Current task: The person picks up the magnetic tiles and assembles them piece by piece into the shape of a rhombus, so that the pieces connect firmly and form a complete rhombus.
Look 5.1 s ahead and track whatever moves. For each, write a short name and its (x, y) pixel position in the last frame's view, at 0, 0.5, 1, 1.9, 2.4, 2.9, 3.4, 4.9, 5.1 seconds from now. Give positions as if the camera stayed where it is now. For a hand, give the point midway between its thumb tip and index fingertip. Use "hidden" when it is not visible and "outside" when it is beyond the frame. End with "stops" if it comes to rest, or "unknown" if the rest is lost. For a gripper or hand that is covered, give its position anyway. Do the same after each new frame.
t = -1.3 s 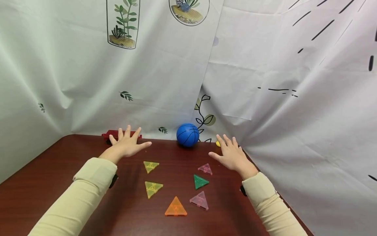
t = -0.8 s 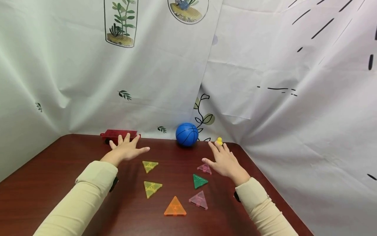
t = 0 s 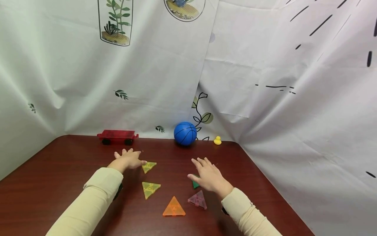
yellow triangular magnetic tile: (148, 167) (148, 167) (148, 167) (151, 164) (149, 164) (148, 167) (146, 169) (153, 176) (153, 176)
left hand: (139, 160) (140, 165) (141, 170) (143, 173) (143, 170) (144, 165) (143, 167) (150, 177) (149, 178)

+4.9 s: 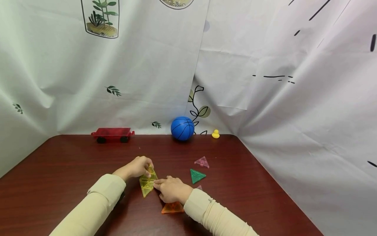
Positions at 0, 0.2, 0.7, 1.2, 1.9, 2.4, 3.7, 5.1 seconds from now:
orange triangular magnetic tile: (173, 207) (173, 207) (173, 207) (173, 207) (173, 207) (174, 205) (147, 204) (139, 190)
left hand: (147, 176) (147, 176) (145, 177) (144, 176) (150, 173) (167, 208) (142, 202) (134, 186)

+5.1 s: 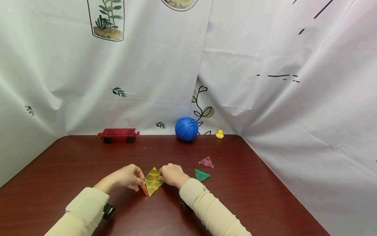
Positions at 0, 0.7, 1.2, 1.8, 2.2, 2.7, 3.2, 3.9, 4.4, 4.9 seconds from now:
orange triangular magnetic tile: (144, 188) (147, 186) (148, 185) (149, 185) (150, 182) stops
left hand: (140, 186) (146, 178) (148, 179) (147, 179) (148, 176) (156, 173) (173, 178) (189, 191) (191, 197) (189, 198)
right hand: (156, 180) (156, 180) (155, 181) (165, 176) (183, 172) (193, 172) (196, 178) (196, 181) (196, 181) (200, 176)

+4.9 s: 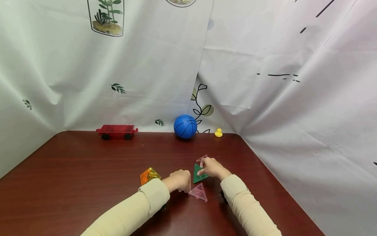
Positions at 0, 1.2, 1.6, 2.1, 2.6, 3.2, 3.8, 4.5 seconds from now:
green triangular magnetic tile: (199, 174) (201, 187) (199, 193) (198, 195) stops
left hand: (186, 195) (185, 195) (184, 194) (185, 195) (188, 193) (192, 197) stops
right hand: (197, 174) (203, 189) (201, 195) (200, 197) (198, 197) (200, 191) (207, 173) (207, 169)

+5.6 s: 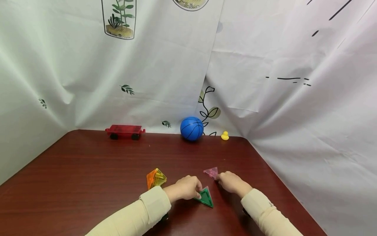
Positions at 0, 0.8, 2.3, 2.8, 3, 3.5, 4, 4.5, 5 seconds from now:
pink triangular magnetic tile: (212, 173) (215, 185) (216, 188) (213, 193) (211, 191) (211, 192) (211, 193) hidden hidden
left hand: (199, 200) (199, 199) (199, 200) (199, 200) (199, 201) (200, 199) (199, 199) (197, 193) (173, 168)
right hand: (216, 185) (218, 198) (219, 187) (214, 193) (212, 194) (213, 199) stops

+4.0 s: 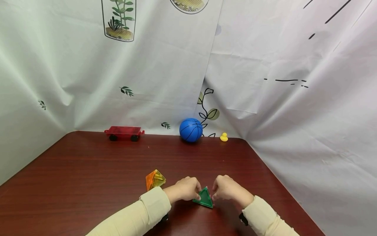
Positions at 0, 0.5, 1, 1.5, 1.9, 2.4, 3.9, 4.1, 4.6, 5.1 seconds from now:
yellow triangular magnetic tile: (158, 176) (158, 176) (158, 176) (158, 176) (158, 176) (158, 176) (163, 179) (164, 180) (167, 180) (170, 181)
yellow triangular magnetic tile: (158, 184) (158, 184) (158, 184) (158, 184) (158, 184) (156, 185) (163, 187) (165, 188) (168, 188) (170, 188)
orange triangular magnetic tile: (150, 180) (150, 180) (150, 180) (150, 180) (149, 181) (149, 182) (155, 188) (156, 188) (160, 189) (163, 189)
green triangular magnetic tile: (204, 199) (203, 199) (203, 199) (203, 199) (203, 199) (203, 199) (197, 191) (194, 190) (188, 189) (184, 190)
pink triangular magnetic tile: hidden hidden hidden hidden hidden hidden (192, 190) (189, 189) (182, 189) (178, 190)
pink triangular magnetic tile: (210, 194) hidden hidden hidden hidden hidden (194, 182) (191, 181) (184, 180) (180, 180)
left hand: (198, 200) (196, 194) (172, 169) (147, 172) (144, 177) (148, 179) (154, 184) (156, 184) (160, 185) (162, 186)
right hand: (211, 199) (211, 200) (211, 201) (210, 202) (209, 201) (207, 202) (197, 189) (194, 187) (187, 186) (182, 186)

